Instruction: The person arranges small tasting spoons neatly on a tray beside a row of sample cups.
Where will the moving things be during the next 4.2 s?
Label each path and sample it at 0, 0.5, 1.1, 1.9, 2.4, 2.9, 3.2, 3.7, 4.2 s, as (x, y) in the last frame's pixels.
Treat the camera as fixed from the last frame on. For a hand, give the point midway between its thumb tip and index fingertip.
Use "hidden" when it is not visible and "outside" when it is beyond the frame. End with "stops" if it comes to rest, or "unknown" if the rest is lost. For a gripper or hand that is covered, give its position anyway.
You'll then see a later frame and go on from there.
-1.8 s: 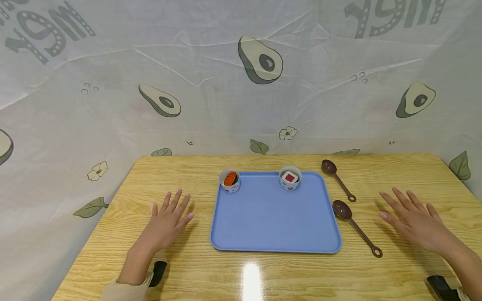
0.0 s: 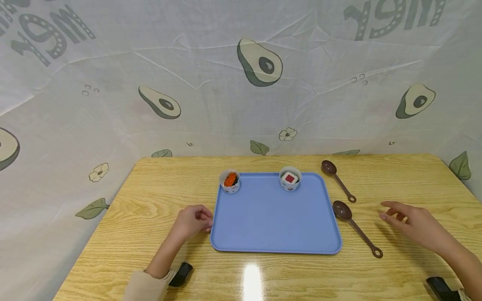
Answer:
brown plastic spoon: (355, 227) (355, 227) (355, 227) (356, 227) (355, 227) (356, 225) (356, 221) (351, 209) (335, 202)
right hand: (374, 210) (366, 209) (355, 216) (349, 222) (349, 224) (350, 221) (350, 216) (345, 204) (330, 198)

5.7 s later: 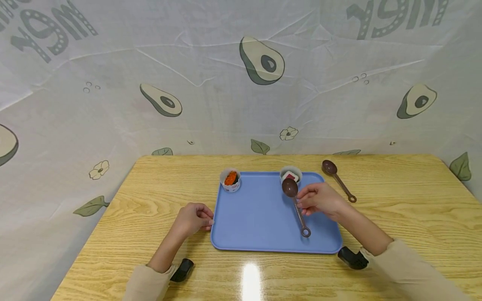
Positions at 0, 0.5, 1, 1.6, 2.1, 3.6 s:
brown plastic spoon: (297, 206) (286, 206) (275, 204) (265, 203) (262, 201) (258, 197)
right hand: (291, 202) (281, 201) (270, 198) (261, 199) (258, 197) (254, 193)

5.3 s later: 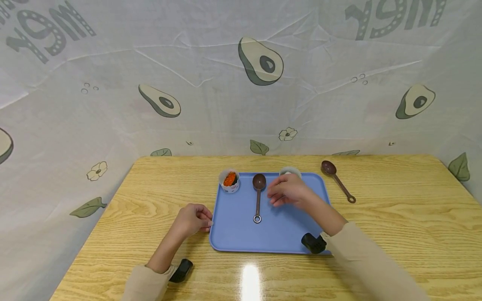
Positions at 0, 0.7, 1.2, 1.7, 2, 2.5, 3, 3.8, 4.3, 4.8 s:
right hand: (263, 190) (291, 175) (315, 170) (333, 167) (340, 168) (341, 171) (338, 175) (334, 180) (332, 183) (330, 183)

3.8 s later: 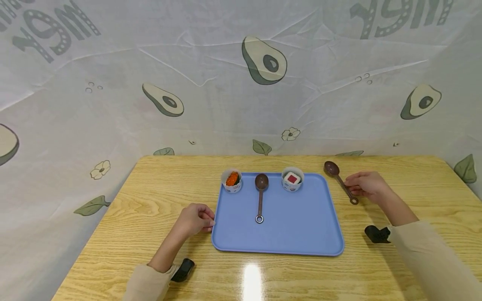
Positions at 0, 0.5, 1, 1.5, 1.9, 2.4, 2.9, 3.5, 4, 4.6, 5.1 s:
brown plastic spoon: (340, 181) (339, 183) (339, 183) (339, 184) (340, 183) (342, 179) (340, 180) (332, 187) (327, 193) (323, 195) (319, 197)
right hand: (337, 181) (335, 184) (333, 184) (333, 184) (336, 183) (338, 180) (336, 180) (328, 187) (323, 193) (319, 195) (314, 196)

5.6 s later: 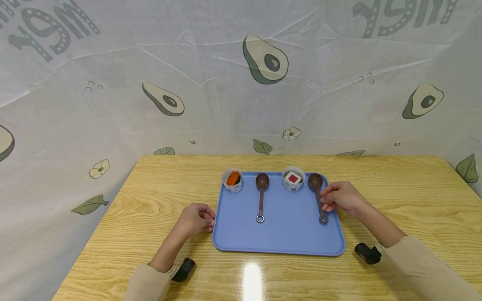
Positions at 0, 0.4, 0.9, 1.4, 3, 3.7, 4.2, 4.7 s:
right hand: (314, 197) (314, 198) (314, 198) (315, 197) (330, 193) (344, 192) (351, 192) (360, 188)

